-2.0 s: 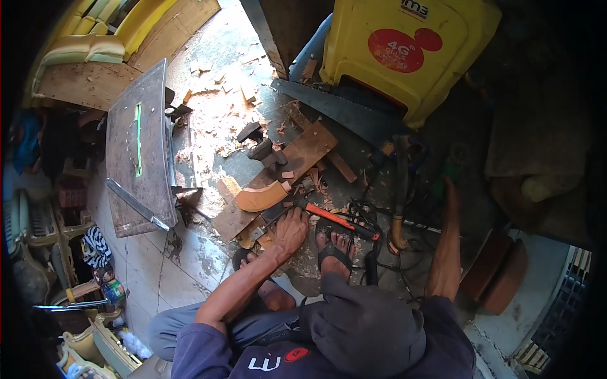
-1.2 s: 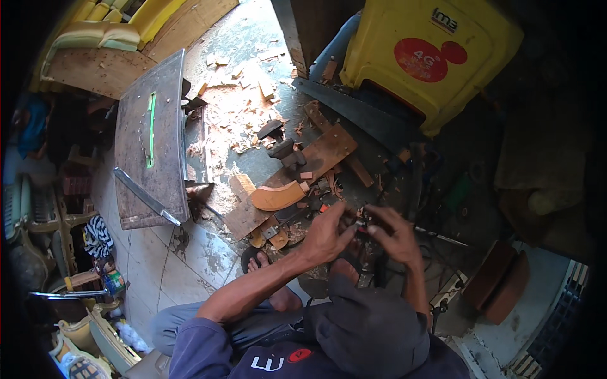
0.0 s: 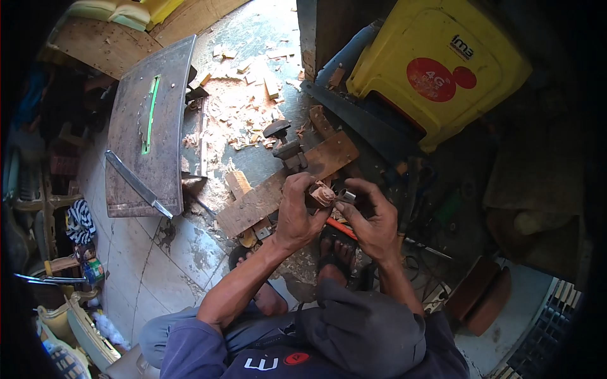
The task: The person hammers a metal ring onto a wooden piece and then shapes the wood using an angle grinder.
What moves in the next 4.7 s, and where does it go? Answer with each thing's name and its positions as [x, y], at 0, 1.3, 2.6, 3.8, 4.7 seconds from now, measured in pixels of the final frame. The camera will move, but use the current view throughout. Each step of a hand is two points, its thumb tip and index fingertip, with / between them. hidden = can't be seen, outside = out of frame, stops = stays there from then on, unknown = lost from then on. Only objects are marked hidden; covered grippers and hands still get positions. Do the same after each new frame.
curved wooden handle piece: [321, 195] [291, 192] [272, 191] [301, 184] [306, 187]
small metal ring: [346, 196] [296, 196] [257, 186] [292, 181] [310, 184]
claw hammer with orange and black handle: [341, 227] [341, 227] [341, 227] [341, 227] [361, 214]
left hand: [327, 203]/[314, 178] [302, 200]/[290, 177] [262, 198]/[262, 178] [300, 188]/[296, 172] [308, 189]/[307, 177]
right hand: [342, 205]/[348, 187] [299, 204]/[300, 187] [276, 202]/[275, 176] [309, 191]/[305, 163] [363, 226]/[367, 220]

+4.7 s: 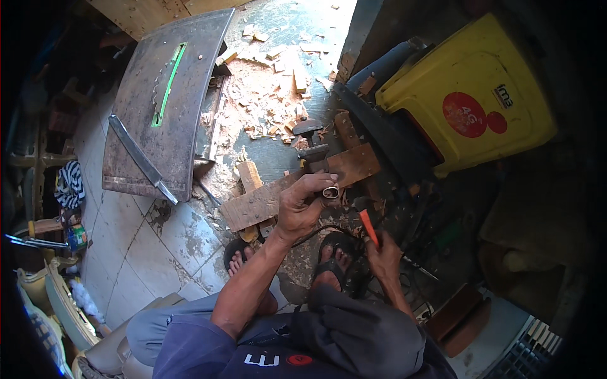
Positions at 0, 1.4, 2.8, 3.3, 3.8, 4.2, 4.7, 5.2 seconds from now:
claw hammer with orange and black handle: [369, 227] [374, 228] [372, 229] [373, 226] [377, 227] [372, 218] [364, 215] [349, 175]
left hand: [327, 196]/[331, 184] [323, 197]/[334, 186] [328, 199]/[336, 184] [329, 200]/[338, 186] [328, 202]/[339, 184] [325, 200]/[336, 183] [326, 198]/[332, 182] [327, 209]/[326, 184]
right hand: [368, 239]/[372, 234] [373, 240]/[377, 214] [373, 238]/[377, 215] [379, 241]/[384, 220] [372, 238]/[378, 216] [374, 241]/[379, 219] [365, 232]/[368, 211] [326, 187]/[328, 185]

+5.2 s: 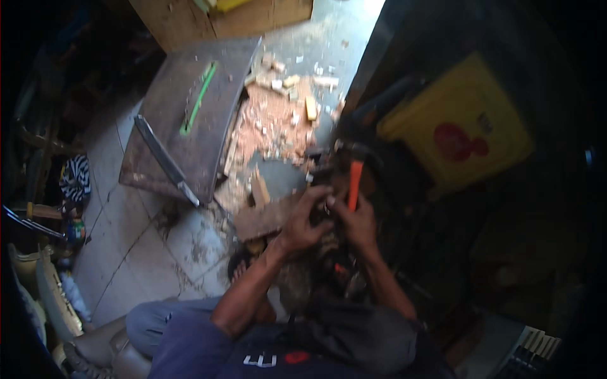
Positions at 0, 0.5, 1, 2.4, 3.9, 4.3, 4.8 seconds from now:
curved wooden handle piece: [322, 210] [315, 206] [309, 208] stops
small metal ring: [327, 203] [318, 200] [311, 203] [315, 208] stops
claw hammer with orange and black handle: [353, 190] [340, 197] [366, 218] [362, 223] [367, 251] [347, 226] [354, 228]
left hand: [331, 221]/[332, 199] [320, 211]/[321, 189] [321, 211]/[319, 198] [323, 217]/[321, 199] [315, 216]/[320, 197] [311, 217]/[320, 195] [311, 214]/[320, 189]
right hand: [332, 201]/[334, 200] [328, 203]/[325, 203] [354, 231]/[357, 212] [360, 237]/[365, 227] [353, 245]/[364, 232] [352, 246]/[364, 241] [358, 244]/[366, 234]

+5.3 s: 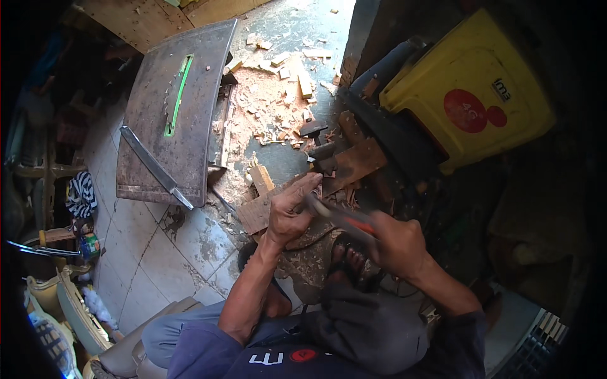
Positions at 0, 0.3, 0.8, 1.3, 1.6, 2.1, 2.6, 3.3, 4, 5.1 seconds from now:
curved wooden handle piece: [310, 201] [312, 197] [313, 199] [320, 196] [320, 188] [320, 187] [332, 193] [328, 187] [321, 188] [328, 184]
small metal ring: [316, 195] [314, 194] [316, 196] [326, 197] [329, 196] [333, 196] [337, 195] [332, 189] [324, 190] [331, 185]
claw hammer with orange and black handle: [362, 226] [368, 237] [369, 212] [383, 216] [347, 211] [353, 197] [384, 222] [396, 225] [362, 208] [415, 248]
left hand: [316, 206]/[320, 177] [314, 204]/[320, 177] [324, 208]/[324, 180] [341, 207]/[328, 177] [337, 193]/[325, 173] [334, 184]/[322, 167] [350, 198]/[336, 179] [343, 190]/[328, 170] stops
right hand: [360, 231]/[374, 227] [360, 231]/[375, 229] [363, 225]/[378, 221] [376, 230]/[380, 206] [365, 236]/[365, 201] [367, 225]/[366, 192] [366, 244]/[375, 229] [373, 236]/[382, 230] [370, 231]/[378, 224] [382, 237]/[380, 224]

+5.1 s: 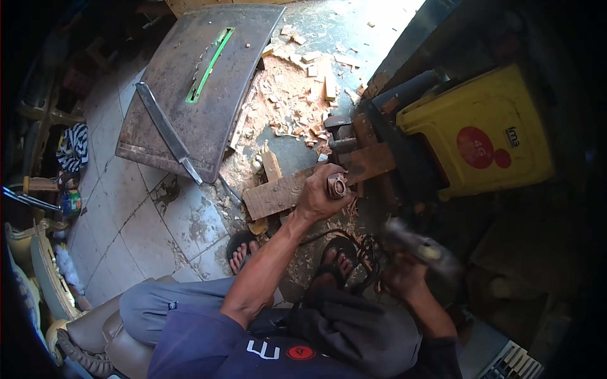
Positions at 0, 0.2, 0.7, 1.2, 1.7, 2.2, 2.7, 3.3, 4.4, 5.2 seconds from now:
curved wooden handle piece: [336, 186] [335, 187] [335, 188] [335, 181] [338, 185] [338, 179] [336, 180] [333, 175] [300, 159] [306, 166]
small metal ring: [339, 188] [338, 188] [338, 184] [337, 181] [341, 185] [341, 179] [338, 179] [335, 175] [301, 155] [309, 163]
claw hammer with orange and black handle: [413, 259] [392, 208] [373, 208] [439, 249] [374, 191] [399, 201] [426, 205] [405, 213] [455, 198] [419, 232]
left hand: [347, 196]/[341, 174] [347, 194]/[340, 172] [346, 190]/[343, 170] [347, 188]/[339, 167] [347, 188]/[344, 164] [348, 185]/[347, 163] [343, 184]/[342, 164] [342, 187]/[340, 166] [314, 174]/[312, 157] [318, 180]/[317, 164]
right hand: [384, 245]/[385, 232] [387, 229]/[394, 225] [379, 220]/[388, 225] [393, 243]/[397, 222] [383, 211]/[393, 217] [383, 215]/[387, 208] [397, 225]/[400, 219] [383, 226]/[386, 217] [409, 217]/[399, 208] [349, 217]/[357, 213]

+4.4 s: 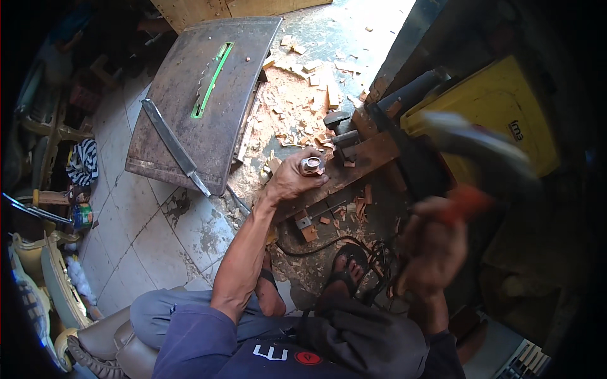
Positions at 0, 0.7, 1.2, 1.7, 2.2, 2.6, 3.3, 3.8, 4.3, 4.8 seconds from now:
curved wooden handle piece: [311, 168] [317, 175] [316, 174] [318, 177] [322, 175] [319, 179] [318, 181] [315, 182] [320, 185] [313, 179]
small metal ring: [312, 164] [320, 172] [319, 171] [317, 174] [325, 172] [318, 176] [321, 179] [315, 180] [318, 181] [308, 162]
claw hammer with orange and black handle: [464, 201] [431, 237] [385, 192] [360, 198] [406, 206] [362, 196] [397, 201] [375, 195] [361, 201] [374, 221]
left hand: [326, 182]/[324, 166] [330, 188]/[329, 173] [330, 188]/[327, 171] [332, 189]/[330, 172] [333, 189]/[330, 174] [333, 192]/[330, 177] [332, 195]/[328, 179] [327, 193]/[324, 176] [330, 197]/[332, 176] [329, 182]/[320, 167]
right hand: [417, 222]/[407, 213] [360, 224]/[369, 220] [373, 220]/[380, 215] [367, 217]/[374, 208] [371, 215]/[378, 212] [369, 215]/[377, 211] [381, 218]/[380, 205] [376, 211]/[379, 206] [366, 222]/[375, 210] [370, 230]/[372, 230]

